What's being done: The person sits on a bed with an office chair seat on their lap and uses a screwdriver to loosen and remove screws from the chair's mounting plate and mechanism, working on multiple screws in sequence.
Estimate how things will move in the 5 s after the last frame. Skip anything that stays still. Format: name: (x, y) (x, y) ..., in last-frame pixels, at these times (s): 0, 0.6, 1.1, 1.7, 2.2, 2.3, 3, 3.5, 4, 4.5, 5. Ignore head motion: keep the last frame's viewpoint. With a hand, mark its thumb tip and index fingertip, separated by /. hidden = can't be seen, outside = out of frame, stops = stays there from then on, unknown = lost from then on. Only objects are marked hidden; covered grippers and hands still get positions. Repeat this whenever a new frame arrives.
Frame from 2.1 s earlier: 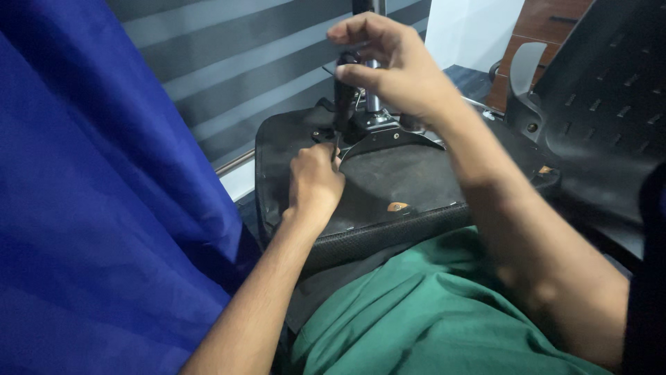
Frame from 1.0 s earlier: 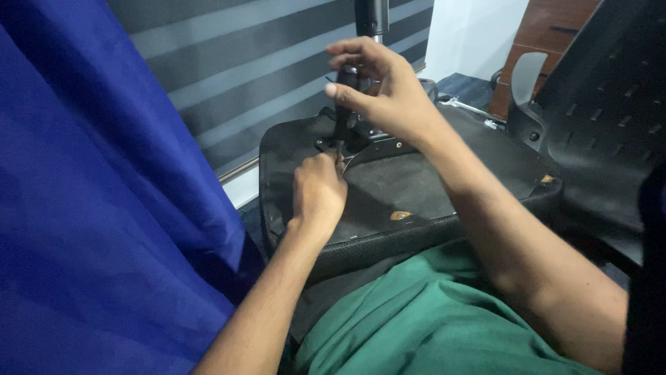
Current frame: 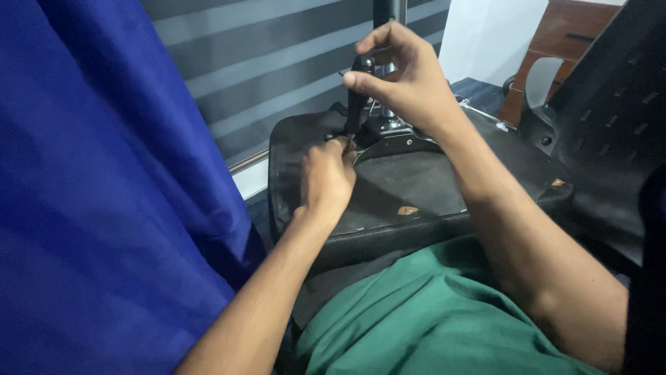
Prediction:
black-handled screwdriver: (356, 106) (361, 110) (375, 110) (379, 103) (378, 100) (379, 99) (380, 102) (377, 105) (376, 104) (371, 107) (373, 110)
left hand: (350, 153)/(351, 144) (354, 144)/(352, 143) (357, 142)/(360, 118) (357, 153)/(359, 142) (353, 152)/(357, 143) (351, 155)/(354, 147) (342, 168)/(349, 160) stops
right hand: (344, 79)/(356, 49) (354, 101)/(354, 69) (371, 92)/(371, 63) (392, 87)/(384, 70) (388, 90)/(382, 65) (388, 79)/(384, 61) (380, 77)/(409, 70) (374, 81)/(399, 71) (373, 76)/(395, 73) (367, 86)/(370, 61) (375, 109)/(371, 76)

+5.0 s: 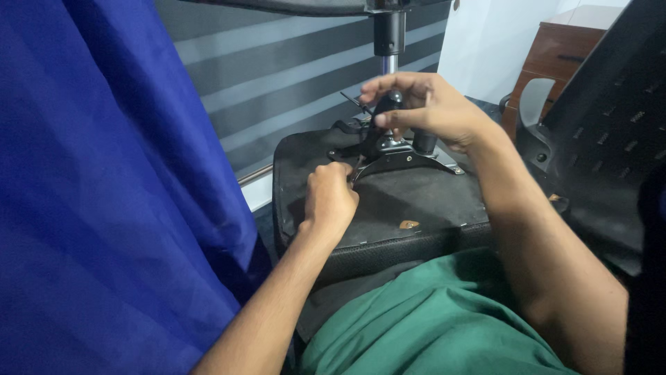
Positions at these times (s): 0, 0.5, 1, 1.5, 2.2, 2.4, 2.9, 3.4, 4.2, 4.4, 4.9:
black-handled screwdriver: (377, 127) (371, 124) (373, 123) (370, 124) (374, 127) (360, 127) (371, 131) (369, 129) (368, 124) stops
left hand: (345, 185)/(352, 176) (343, 185)/(352, 176) (343, 185)/(351, 177) (344, 182)/(351, 172) (344, 184)/(352, 173) (343, 184)/(351, 174) (346, 178)/(352, 170) (352, 170)/(351, 176) (349, 177)/(350, 176) (353, 175)/(351, 174) (348, 179)/(348, 179)
right hand: (378, 127)/(374, 97) (387, 126)/(371, 92) (383, 117)/(370, 89) (380, 115)/(371, 89) (365, 132)/(365, 92) (369, 132)/(354, 103) (370, 125)/(360, 101) (372, 113)/(358, 91) (359, 123)/(354, 82) (363, 110)/(358, 86) (372, 105)/(370, 81)

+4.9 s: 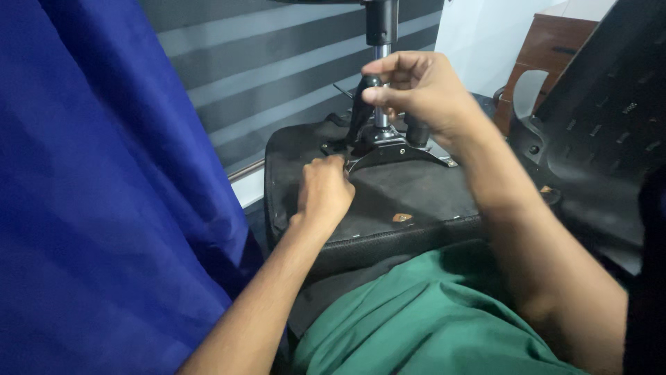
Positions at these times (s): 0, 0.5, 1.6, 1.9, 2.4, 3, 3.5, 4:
black-handled screwdriver: (360, 115) (367, 118) (365, 115) (365, 120) (364, 117) (365, 103) (450, 127) (437, 106)
black office chair seat with mechanism and base: (404, 177) (404, 177) (404, 177) (404, 177) (404, 177) (402, 169) (389, 154) (389, 169)
left hand: (342, 172)/(342, 173) (342, 172)/(343, 163) (336, 179)/(340, 173) (345, 170)/(345, 171) (340, 172)/(341, 169) (355, 83)/(365, 81) (401, 50)/(384, 62) (395, 65)/(398, 78)
right hand: (365, 96)/(363, 71) (357, 102)/(384, 82) (360, 114)/(362, 80) (345, 113)/(366, 97) (340, 123)/(350, 92) (371, 67)/(358, 76) (408, 80)/(423, 108) (404, 83)/(402, 92)

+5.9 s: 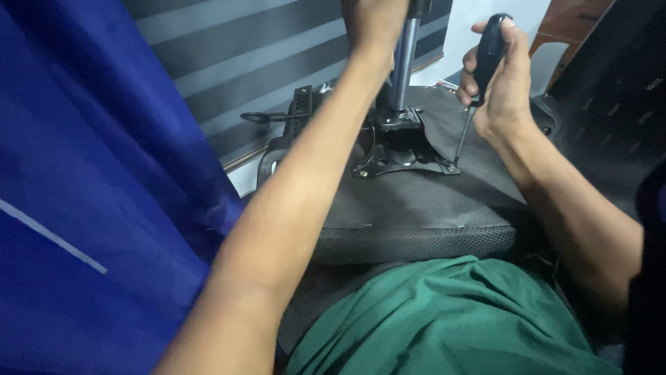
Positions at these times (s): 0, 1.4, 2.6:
right hand: (515, 26)/(479, 31) (490, 48)/(484, 27) (504, 65)/(494, 51)

